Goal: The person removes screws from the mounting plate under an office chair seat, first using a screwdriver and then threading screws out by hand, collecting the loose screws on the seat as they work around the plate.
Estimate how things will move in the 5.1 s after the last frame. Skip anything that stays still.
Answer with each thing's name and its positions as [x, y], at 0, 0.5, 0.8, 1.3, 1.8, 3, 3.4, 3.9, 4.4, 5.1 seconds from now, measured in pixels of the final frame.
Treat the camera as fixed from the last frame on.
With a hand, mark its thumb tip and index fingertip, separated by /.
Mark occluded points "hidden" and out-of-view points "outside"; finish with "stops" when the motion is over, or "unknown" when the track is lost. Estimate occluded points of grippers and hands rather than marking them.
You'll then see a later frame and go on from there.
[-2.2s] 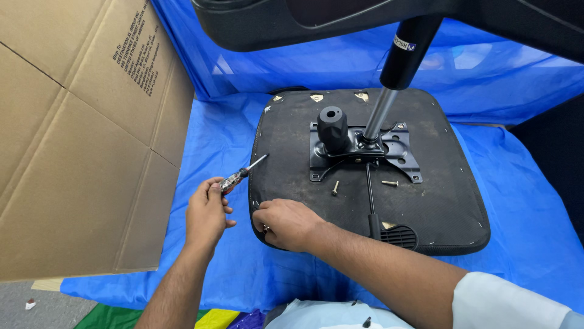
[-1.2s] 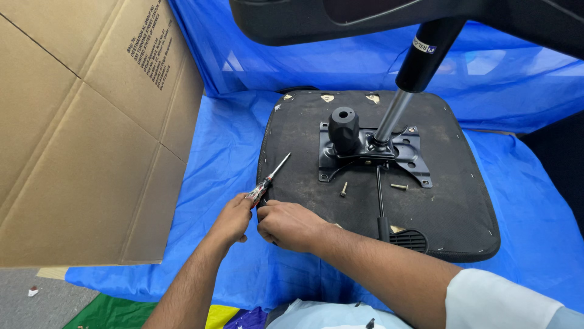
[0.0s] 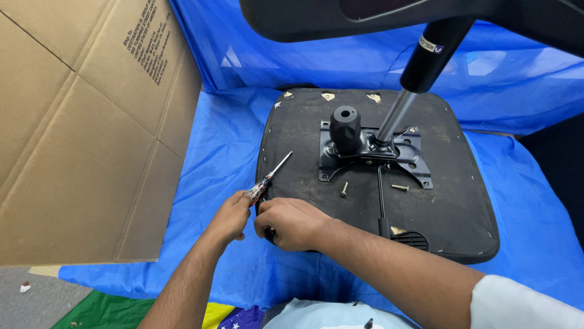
right hand: [276, 238]/[266, 237] [276, 233]/[272, 230] [274, 232]/[273, 234] [272, 228]/[277, 225] [272, 228]/[274, 233] [270, 234]/[266, 238] [271, 228]/[277, 228] [272, 236]/[268, 237] [267, 243]/[254, 238] [275, 235]/[273, 238]

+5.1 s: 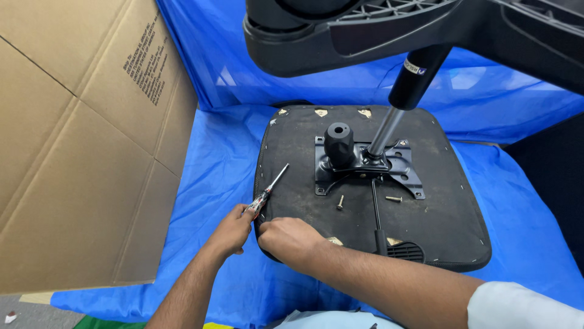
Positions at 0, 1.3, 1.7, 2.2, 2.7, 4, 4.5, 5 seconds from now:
right hand: [278, 247]/[276, 250] [276, 248]/[277, 252] [273, 252]/[271, 253] [277, 249]/[278, 251] [278, 246]/[280, 250] [276, 248]/[276, 249] [275, 258]/[275, 258] [271, 246]/[275, 247]

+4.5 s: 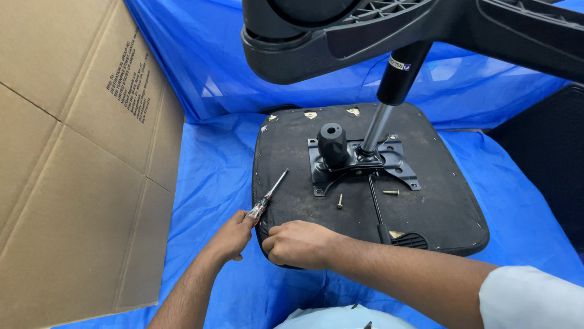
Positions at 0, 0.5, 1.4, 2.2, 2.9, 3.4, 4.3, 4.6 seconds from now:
clear-handled screwdriver: [265, 200] [264, 199] [262, 199] [281, 192] [316, 216] [332, 211] hidden hidden
left hand: [252, 216]/[254, 223] [253, 216]/[255, 224] [255, 214]/[252, 222] [275, 184]/[272, 188] [331, 217]/[317, 222] [341, 209]/[326, 209] [338, 204]/[320, 211] [335, 207]/[322, 212]
right hand: [284, 262]/[284, 262] [279, 250]/[283, 251] [310, 206]/[307, 209] [361, 230]/[353, 221] [339, 247]/[337, 238] [337, 247]/[337, 236] [338, 252]/[336, 247] [337, 249]/[339, 251]

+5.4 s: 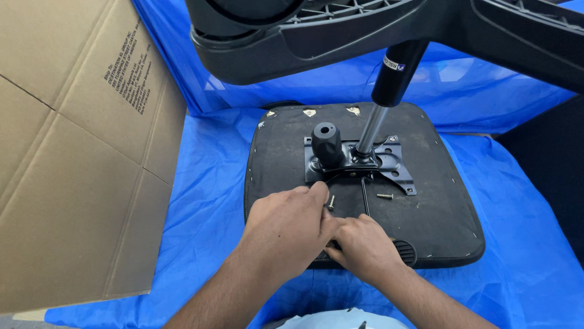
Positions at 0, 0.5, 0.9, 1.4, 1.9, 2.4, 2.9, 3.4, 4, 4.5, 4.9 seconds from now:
left hand: [329, 211]/[315, 214] [317, 211]/[310, 208] [323, 215]/[311, 221] [327, 209]/[313, 210] [324, 206]/[309, 218] [330, 207]/[316, 217] [331, 204]/[315, 220] [329, 207]/[314, 223] [331, 212]/[319, 209] [338, 212]/[327, 218] [341, 211]/[326, 208]
right hand: [326, 250]/[329, 239] [328, 250]/[330, 248] [329, 254]/[332, 249] [331, 251]/[330, 247] [332, 249]/[333, 250] [333, 249]/[334, 248] [332, 251]/[336, 251] [328, 246]/[336, 240] [328, 247]/[325, 229] [328, 245]/[335, 243] [326, 243]/[333, 237]

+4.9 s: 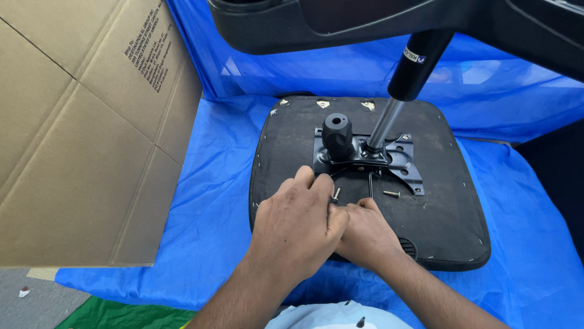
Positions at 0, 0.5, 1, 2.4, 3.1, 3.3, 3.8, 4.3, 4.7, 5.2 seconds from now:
left hand: [342, 202]/[328, 197] [346, 202]/[332, 205] [337, 197]/[325, 201] [338, 196]/[325, 198] [331, 192]/[312, 204] [341, 194]/[323, 198] [333, 190]/[316, 200] [332, 191]/[314, 202] [333, 191]/[317, 200] [335, 193]/[316, 205]
right hand: [326, 235]/[332, 230] [330, 236]/[337, 236] [326, 240]/[333, 227] [324, 241]/[334, 228] [331, 242]/[333, 241] [329, 241]/[333, 234] [333, 242]/[336, 245] stops

